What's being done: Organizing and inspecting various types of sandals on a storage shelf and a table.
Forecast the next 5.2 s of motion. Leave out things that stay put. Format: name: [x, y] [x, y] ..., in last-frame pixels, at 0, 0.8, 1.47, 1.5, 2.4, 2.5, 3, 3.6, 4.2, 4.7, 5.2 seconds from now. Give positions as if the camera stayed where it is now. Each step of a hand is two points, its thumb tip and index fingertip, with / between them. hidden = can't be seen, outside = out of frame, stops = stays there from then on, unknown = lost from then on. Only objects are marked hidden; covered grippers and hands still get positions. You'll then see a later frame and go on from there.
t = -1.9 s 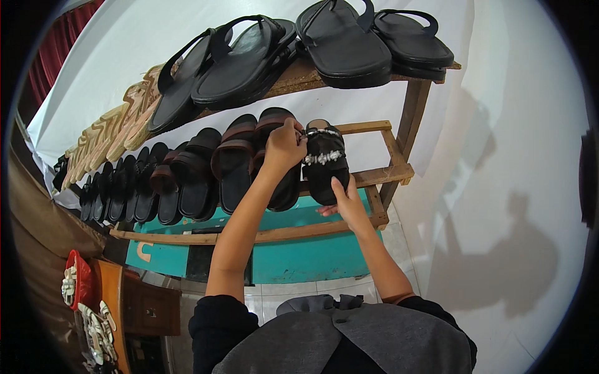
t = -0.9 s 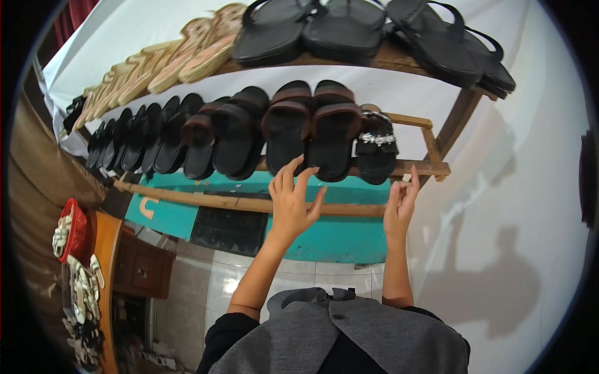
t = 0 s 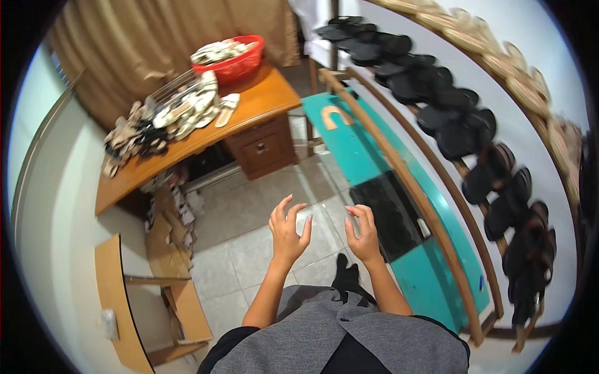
white jeweled slide sandal: hidden [175, 113] [175, 113] [175, 113] [165, 111] [163, 108] [175, 83] [167, 82] stops
black jeweled slide sandal: hidden hidden [159, 113] [159, 113] [159, 113] [159, 113] [159, 113] [160, 116] [162, 119] [165, 120] [162, 97]
black jeweled slide sandal: hidden hidden [145, 141] [145, 141] [145, 141] [145, 141] [145, 141] [145, 141] [142, 135] [142, 128] [142, 128]
left hand: [310, 221]/[305, 208] [238, 162]/[231, 154] [194, 143]/[187, 138] [190, 142]/[184, 137] [167, 129]/[161, 126] [165, 125]/[158, 123] [167, 125]/[158, 122] [163, 127]/[155, 124] [150, 132]/[142, 130] [146, 123]/[138, 123] [152, 118]/[152, 113]
right hand: [348, 223]/[349, 210] [254, 156]/[249, 146] [204, 136]/[201, 129] [200, 135]/[196, 127] [190, 123]/[180, 117] [189, 122]/[180, 115] [192, 98]/[190, 90] [172, 118]/[166, 111] [165, 126]/[159, 116] [158, 122]/[167, 120] [166, 96]/[173, 96]

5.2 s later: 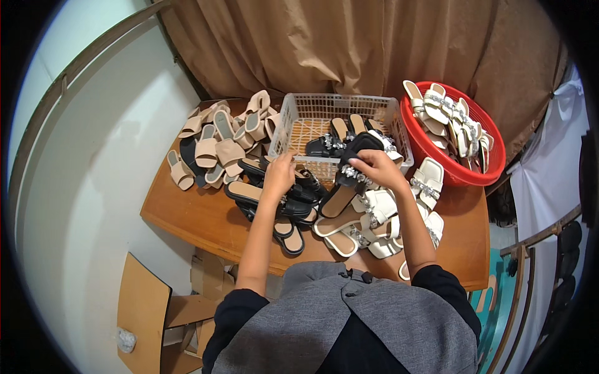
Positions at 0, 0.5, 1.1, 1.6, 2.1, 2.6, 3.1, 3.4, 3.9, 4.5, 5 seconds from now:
black jeweled slide sandal: [350, 176] [381, 209] [380, 221] [380, 225] [386, 218] [420, 231] [393, 224] [383, 228] [379, 228] [366, 225] [362, 224]
black jeweled slide sandal: [301, 180] [303, 175] [304, 167] [295, 154] [305, 171] [337, 221] [352, 222] [346, 223] [344, 225] [340, 223] [338, 222]
left hand: [294, 167]/[296, 155] [303, 172]/[337, 162] [307, 157]/[335, 166] [279, 146]/[305, 142] [287, 139]/[300, 100] [331, 203]/[326, 186] [346, 214]/[330, 188] [330, 238]/[315, 201] [335, 246]/[347, 206] stops
right hand: [351, 163]/[363, 170] [392, 192]/[392, 202] [392, 208]/[389, 215] [394, 212]/[390, 219] [408, 209]/[405, 215] [455, 216]/[450, 220] [426, 212]/[417, 215] [414, 218]/[406, 221] [406, 219]/[400, 221] [389, 217]/[382, 219] [381, 217]/[375, 219]

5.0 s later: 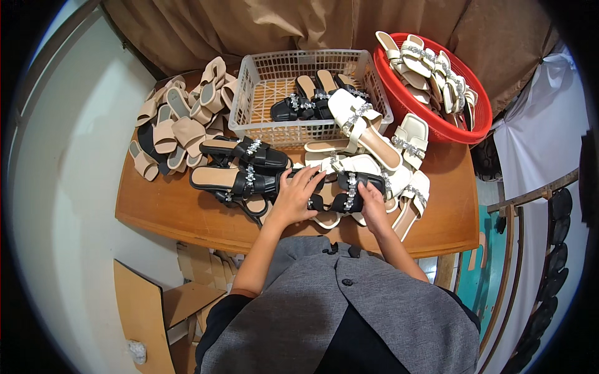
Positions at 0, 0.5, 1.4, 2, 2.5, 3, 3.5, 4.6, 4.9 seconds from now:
black jeweled slide sandal: [343, 193] [343, 194] [342, 191] [339, 209] [335, 207] [334, 208] [337, 209] [341, 198] [345, 203]
left hand: [315, 212]/[323, 174] [314, 214]/[321, 175] [315, 213]/[320, 171] [295, 213]/[295, 174] [290, 209]/[296, 174] [291, 210]/[295, 173] [306, 221]/[305, 187] [309, 210]/[324, 174] [311, 215]/[325, 180]
right hand: [363, 182]/[356, 184] [335, 217]/[348, 174] [332, 215]/[334, 183] [355, 232]/[357, 195] [354, 226]/[352, 192] [340, 235]/[342, 198] [326, 225]/[335, 190] [346, 216]/[351, 189] [396, 200]/[390, 188]

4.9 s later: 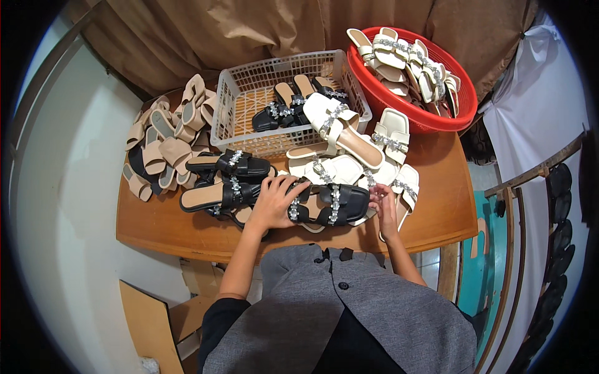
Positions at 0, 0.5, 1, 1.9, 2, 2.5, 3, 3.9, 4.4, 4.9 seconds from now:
black jeweled slide sandal: [330, 205] [340, 209] [345, 197] [361, 204] [368, 206] [375, 260] [393, 354] outside hidden hidden
black jeweled slide sandal: [299, 203] [300, 206] [308, 189] [318, 182] [322, 177] [351, 215] [421, 317] outside hidden hidden
left hand: [299, 220]/[308, 184] [293, 222]/[310, 193] [296, 222]/[255, 162] [293, 196]/[320, 137] [297, 195]/[329, 133] [337, 205]/[361, 179] [409, 320]/[419, 305] outside outside unknown
right hand: [383, 196]/[376, 185] [383, 190]/[361, 192] [391, 183]/[368, 181] [400, 219]/[360, 205] [404, 224]/[365, 207] [399, 266]/[373, 257] [390, 369]/[386, 350] outside outside unknown

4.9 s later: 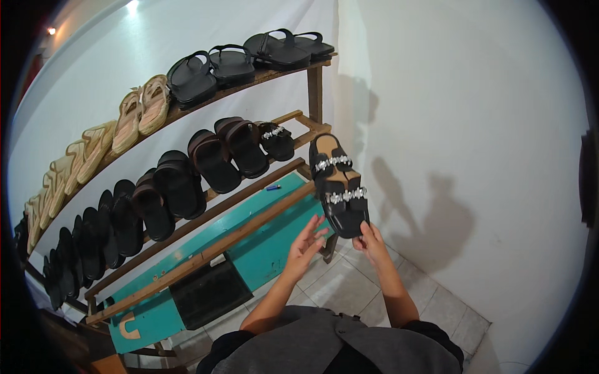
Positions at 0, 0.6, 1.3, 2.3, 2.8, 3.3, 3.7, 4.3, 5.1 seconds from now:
black jeweled slide sandal: [343, 197] [315, 130] [303, 126] [301, 131] [300, 131] [300, 131] [300, 131] hidden hidden
black jeweled slide sandal: [332, 165] [302, 114] [289, 117] [289, 122] [288, 122] [288, 122] [288, 122] hidden hidden
left hand: [323, 243]/[316, 216] [306, 175]/[289, 157] [310, 167]/[288, 154] [313, 167]/[294, 152] [314, 160]/[295, 147] [299, 198]/[278, 193] [257, 293]/[237, 295] outside unknown
right hand: [363, 222]/[354, 230] [332, 139]/[329, 151] [315, 131]/[314, 144] [314, 134]/[315, 155] [316, 145]/[311, 166] [296, 201]/[289, 202] [267, 271]/[249, 265] [233, 373]/outside outside

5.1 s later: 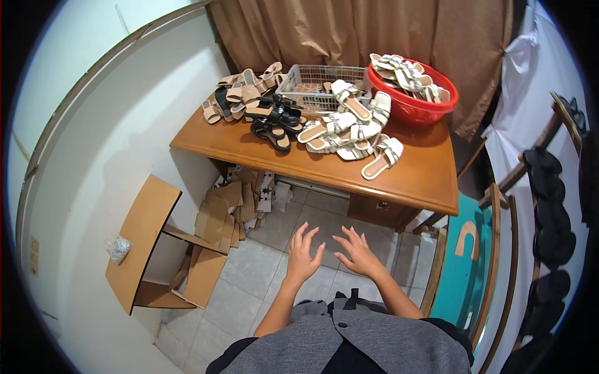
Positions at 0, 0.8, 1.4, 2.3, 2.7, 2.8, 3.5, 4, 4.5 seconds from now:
black jeweled slide sandal: [281, 103] [281, 103] [281, 103] [278, 103] [277, 114] stops
left hand: [321, 247]/[314, 230] [262, 161]/[257, 149] [268, 126]/[263, 114] [284, 103]/[282, 96] [282, 125]/[281, 110] [281, 126]/[279, 110] [280, 125]/[273, 106] [283, 124]/[278, 106] [284, 122]/[278, 109]
right hand: [337, 262]/[337, 244] [282, 163]/[286, 151] [289, 130]/[296, 123] [293, 116]/[303, 108] [299, 122]/[304, 118] [295, 124]/[299, 119] [287, 116]/[292, 107] [288, 117]/[293, 109] [283, 128]/[286, 103]

